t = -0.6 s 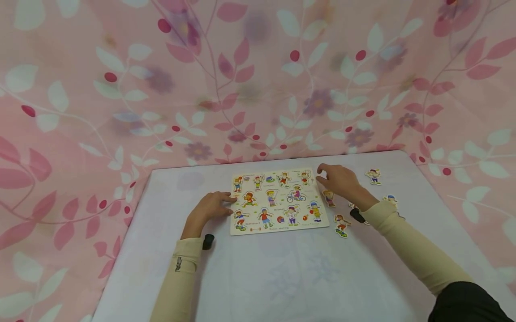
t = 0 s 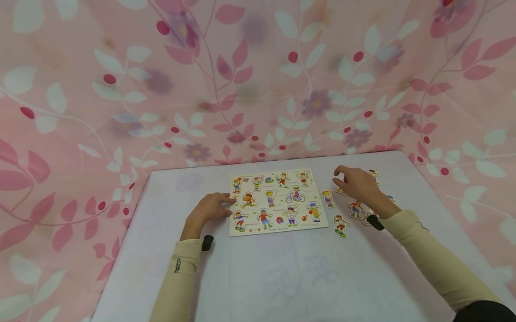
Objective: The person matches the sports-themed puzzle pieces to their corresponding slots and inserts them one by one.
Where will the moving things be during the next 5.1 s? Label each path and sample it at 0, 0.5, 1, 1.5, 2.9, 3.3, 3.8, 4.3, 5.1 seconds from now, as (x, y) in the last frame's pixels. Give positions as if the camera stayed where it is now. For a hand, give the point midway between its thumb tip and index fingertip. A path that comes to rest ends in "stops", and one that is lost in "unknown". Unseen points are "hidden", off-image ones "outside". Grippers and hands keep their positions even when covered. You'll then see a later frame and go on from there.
running child puzzle piece in yellow: (342, 189) (342, 189) (345, 188) (344, 188) (290, 194) (272, 194) (251, 197) stops
right hand: (334, 179) (345, 185) (347, 192) (347, 191) (291, 192) (273, 195) (256, 199) (248, 201) (261, 190)

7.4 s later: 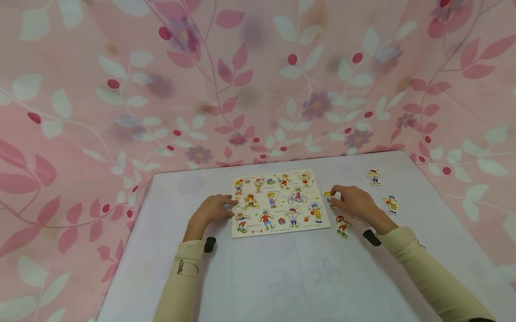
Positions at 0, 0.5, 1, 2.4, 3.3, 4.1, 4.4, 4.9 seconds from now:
blond child puzzle piece in purple: (329, 198) (329, 198) (329, 197) (287, 193) (273, 198) stops
right hand: (330, 201) (329, 202) (329, 201) (287, 198) (272, 201) (276, 191) (283, 195) (296, 198)

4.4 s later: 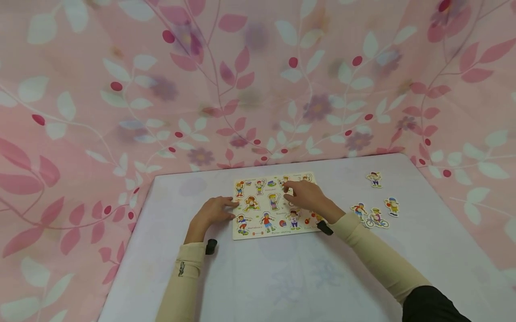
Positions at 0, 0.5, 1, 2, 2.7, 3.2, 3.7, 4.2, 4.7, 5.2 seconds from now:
cyclist puzzle piece: (377, 218) (377, 218) (377, 218) (377, 218) (377, 218) (376, 219) (376, 217) (369, 213) (351, 205) (333, 201)
right hand: (283, 196) (297, 199) (319, 205) (364, 216) (375, 225) (377, 223) (379, 222) (373, 217) (353, 208) (332, 203)

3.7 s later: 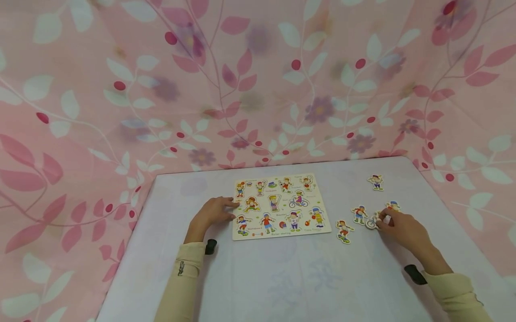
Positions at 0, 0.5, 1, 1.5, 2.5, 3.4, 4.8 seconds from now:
cyclist puzzle piece: (377, 220) (369, 216) (351, 208) (333, 203) (300, 200) stops
right hand: (380, 225) (373, 220) (353, 210) (333, 205) (298, 202) (306, 201) (337, 227)

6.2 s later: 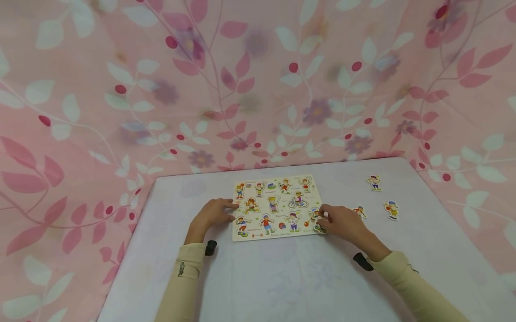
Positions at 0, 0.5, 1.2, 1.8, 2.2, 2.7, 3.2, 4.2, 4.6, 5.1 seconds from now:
skateboarder puzzle piece: (318, 222) (285, 220) (251, 223) (244, 225) stops
right hand: (319, 221) (283, 220) (249, 221) (240, 225) (240, 225) (259, 222) (284, 217) (338, 214) (352, 216) (359, 216)

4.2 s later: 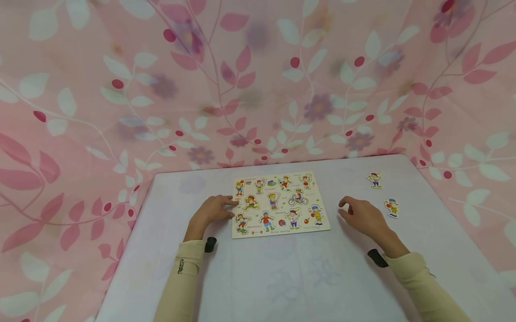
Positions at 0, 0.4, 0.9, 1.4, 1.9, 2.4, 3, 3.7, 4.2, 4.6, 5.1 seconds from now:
skater puzzle piece in red shirt and blue trousers: (358, 212) (358, 212) (358, 212) (357, 212) (339, 210) (314, 208) (285, 210) (267, 221) stops
right hand: (339, 212) (352, 214) (360, 214) (359, 214) (340, 212) (313, 208) (283, 212) (266, 223) (266, 223) (273, 219) (307, 209)

